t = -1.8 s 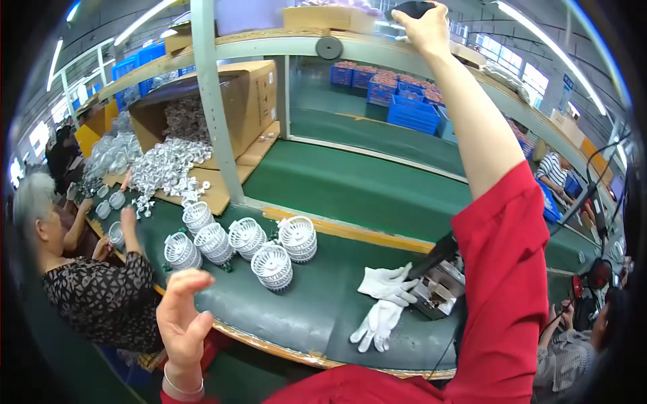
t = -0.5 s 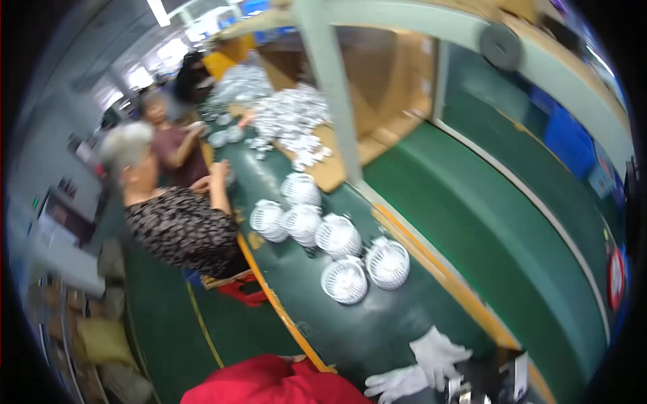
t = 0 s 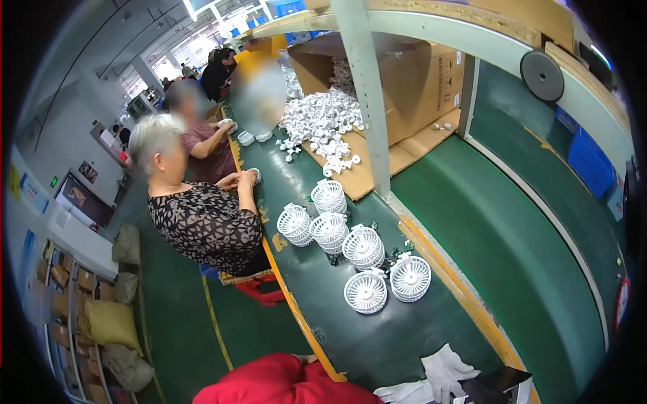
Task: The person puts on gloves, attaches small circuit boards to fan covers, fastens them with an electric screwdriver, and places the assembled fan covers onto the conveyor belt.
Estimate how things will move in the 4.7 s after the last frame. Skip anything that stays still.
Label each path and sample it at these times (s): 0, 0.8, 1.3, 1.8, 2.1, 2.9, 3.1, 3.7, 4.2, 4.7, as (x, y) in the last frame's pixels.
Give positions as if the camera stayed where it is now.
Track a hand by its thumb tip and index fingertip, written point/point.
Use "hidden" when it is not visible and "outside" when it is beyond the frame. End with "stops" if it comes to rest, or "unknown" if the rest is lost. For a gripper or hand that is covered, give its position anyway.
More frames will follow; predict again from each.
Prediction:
white work glove: (446, 372) (446, 372) (446, 372) (443, 379) (424, 384) (406, 382) (396, 380) hidden hidden hidden
left hand: (328, 353)/(324, 360) (312, 339)/(312, 338) (381, 376)/(396, 367) (420, 385)/(416, 387) (394, 388)/(395, 393) (411, 400)/(442, 403) outside/(435, 393) (397, 358)/(393, 372) (411, 359)/(409, 372) (417, 357)/(415, 372)
right hand: (434, 375)/(434, 376) outside outside outside (395, 400)/(399, 401) outside outside unknown

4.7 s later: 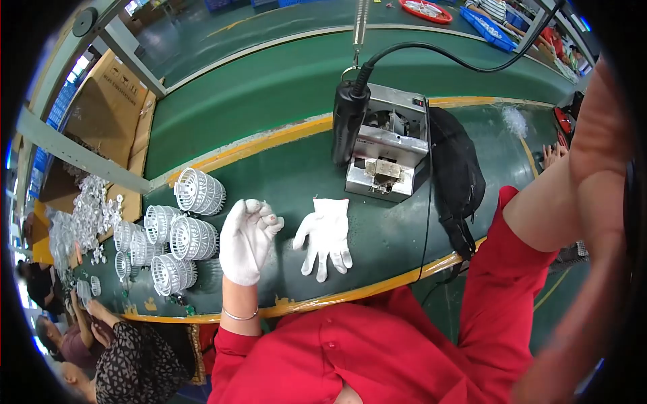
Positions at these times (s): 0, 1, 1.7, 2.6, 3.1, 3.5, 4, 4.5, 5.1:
white work glove: (327, 236) (327, 236) (320, 241) (303, 231) (310, 229) (302, 222) (292, 213) (314, 222) (308, 208)
left hand: (237, 203)/(252, 210) (265, 204)/(278, 203) (308, 236)/(311, 207) (285, 241)/(283, 247) (289, 247)/(285, 251) unknown

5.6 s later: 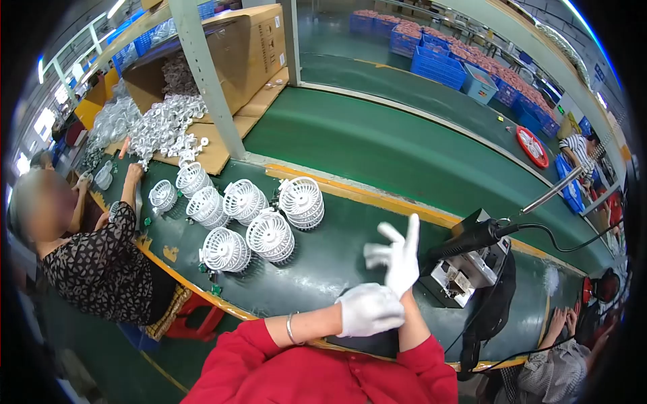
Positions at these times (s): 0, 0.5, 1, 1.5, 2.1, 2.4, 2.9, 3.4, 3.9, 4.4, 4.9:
black electric screwdriver: (469, 239) (469, 239) (469, 239) (484, 277) (502, 275) (508, 289) (474, 275) (501, 292) (504, 291) (465, 293) (523, 290)
white fan cover with circuit board: (300, 197) (300, 197) (302, 200) (395, 295) (399, 300) (405, 299) (407, 298) (410, 297) (414, 296) (413, 292) (410, 249)
white work glove: (398, 260) (377, 262) hidden hidden hidden hidden hidden hidden hidden hidden hidden
left hand: (397, 321)/(396, 312) (390, 312)/(389, 313) (285, 213)/(314, 163) (388, 319)/(407, 261) (389, 326)/(386, 317) (392, 324)/(390, 316) (396, 323)/(389, 315) (394, 323)/(391, 315) (399, 322)/(391, 313) (401, 321)/(394, 312) (389, 284)/(392, 272)
right hand: (389, 246)/(402, 220) (349, 268)/(348, 236) (481, 262)/(508, 256) (471, 289)/(466, 254) (516, 283)/(495, 252) (517, 314)/(497, 263) (473, 297)/(454, 253) (501, 307)/(483, 264) (513, 315)/(488, 266) (449, 304)/(443, 276) (528, 321)/(511, 264)

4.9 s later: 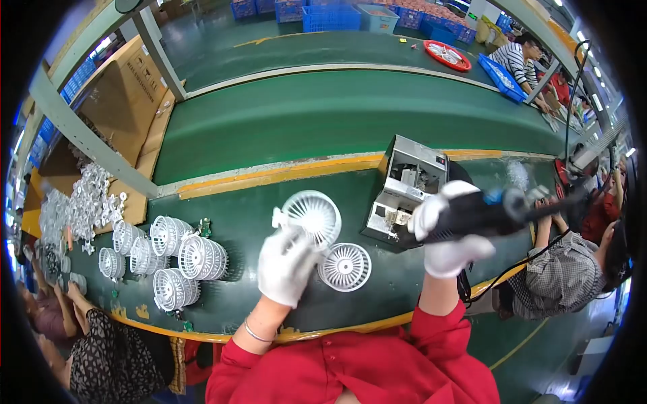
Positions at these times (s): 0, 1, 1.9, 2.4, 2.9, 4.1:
black electric screwdriver: (470, 215) (388, 229) (416, 243) (381, 260) (472, 209) (379, 235)
white fan cover with circuit board: (310, 219) (284, 170) (284, 170) (284, 170) (289, 168) (364, 121)
white fan cover with circuit board: (345, 267) (345, 268) (344, 266) (336, 266) (267, 108) (267, 108)
left hand: (319, 259)/(313, 247) (347, 297)/(334, 290) (350, 294)/(338, 288) (350, 296)/(341, 285) (290, 199)/(285, 191) (347, 294)/(341, 288)
right hand: (490, 257)/(441, 189) (393, 259)/(357, 220) (440, 255)/(380, 224) (375, 280)/(345, 253) (472, 235)/(453, 182) (373, 265)/(355, 222)

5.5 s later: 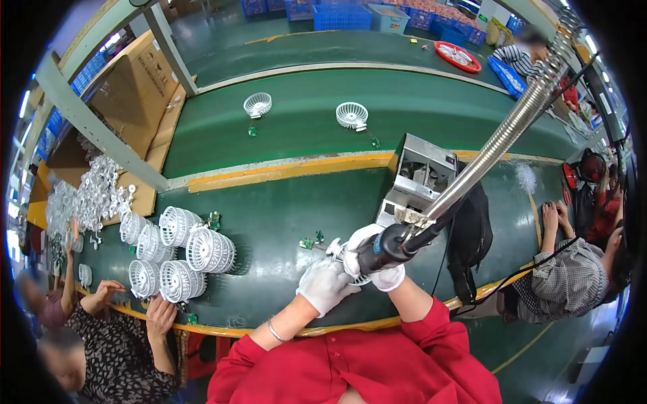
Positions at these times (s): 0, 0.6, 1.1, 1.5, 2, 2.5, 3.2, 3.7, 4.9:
black electric screwdriver: (384, 248) (446, 222) (386, 233) (456, 225) (401, 243) (367, 258) (455, 231) (449, 199) (440, 201)
white fan cover with circuit board: (352, 263) (249, 147) stops
white fan cover with circuit board: hidden (354, 264) (353, 265) (356, 261) (354, 258) (344, 261) (239, 150) stops
stack of white fan covers: (210, 250) (210, 250) (210, 250) (210, 250) (210, 250) (210, 250) (207, 249) (331, 259) (351, 268)
left hand: (356, 290)/(347, 281) (352, 290)/(349, 276) (353, 287)/(341, 281) (357, 285)/(348, 278) (356, 283)/(350, 275) (356, 279)/(348, 268) (226, 247)/(200, 236) (323, 296)/(321, 275) (331, 274)/(323, 247)
right hand: (388, 273)/(353, 242) (443, 254)/(427, 200) (383, 262)/(366, 223) (442, 254)/(433, 198) (400, 271)/(376, 225) (352, 287)/(342, 250) (416, 231)/(433, 203) (409, 205)/(424, 190) (396, 211)/(412, 187)

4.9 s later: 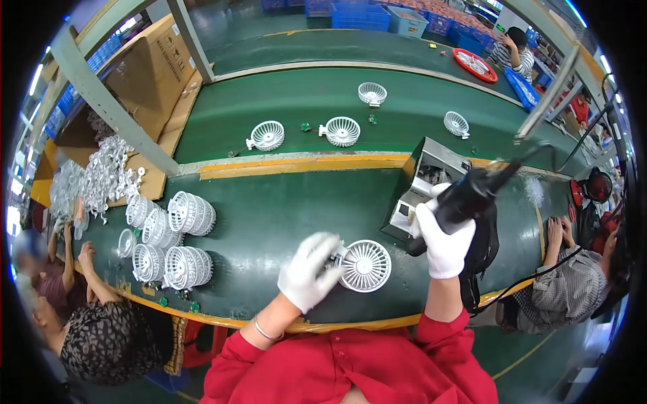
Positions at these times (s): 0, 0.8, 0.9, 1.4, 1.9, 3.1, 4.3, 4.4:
black electric screwdriver: (457, 205) (421, 201) (421, 201) (421, 201) (421, 201) (415, 237) (407, 252) (401, 259)
left hand: (343, 270)/(338, 242) (334, 265)/(334, 247) (334, 268)/(335, 249) (330, 272)/(336, 259) (352, 304)/(359, 280) (362, 296)/(356, 287) (365, 294)/(355, 283) (366, 293)/(356, 282)
right hand: (415, 211)/(432, 189) (362, 272)/(366, 265) (362, 272)/(366, 265) (359, 276)/(361, 264) (411, 236)/(450, 212) (370, 246)/(384, 223) (355, 261)/(366, 242) (349, 273)/(357, 253)

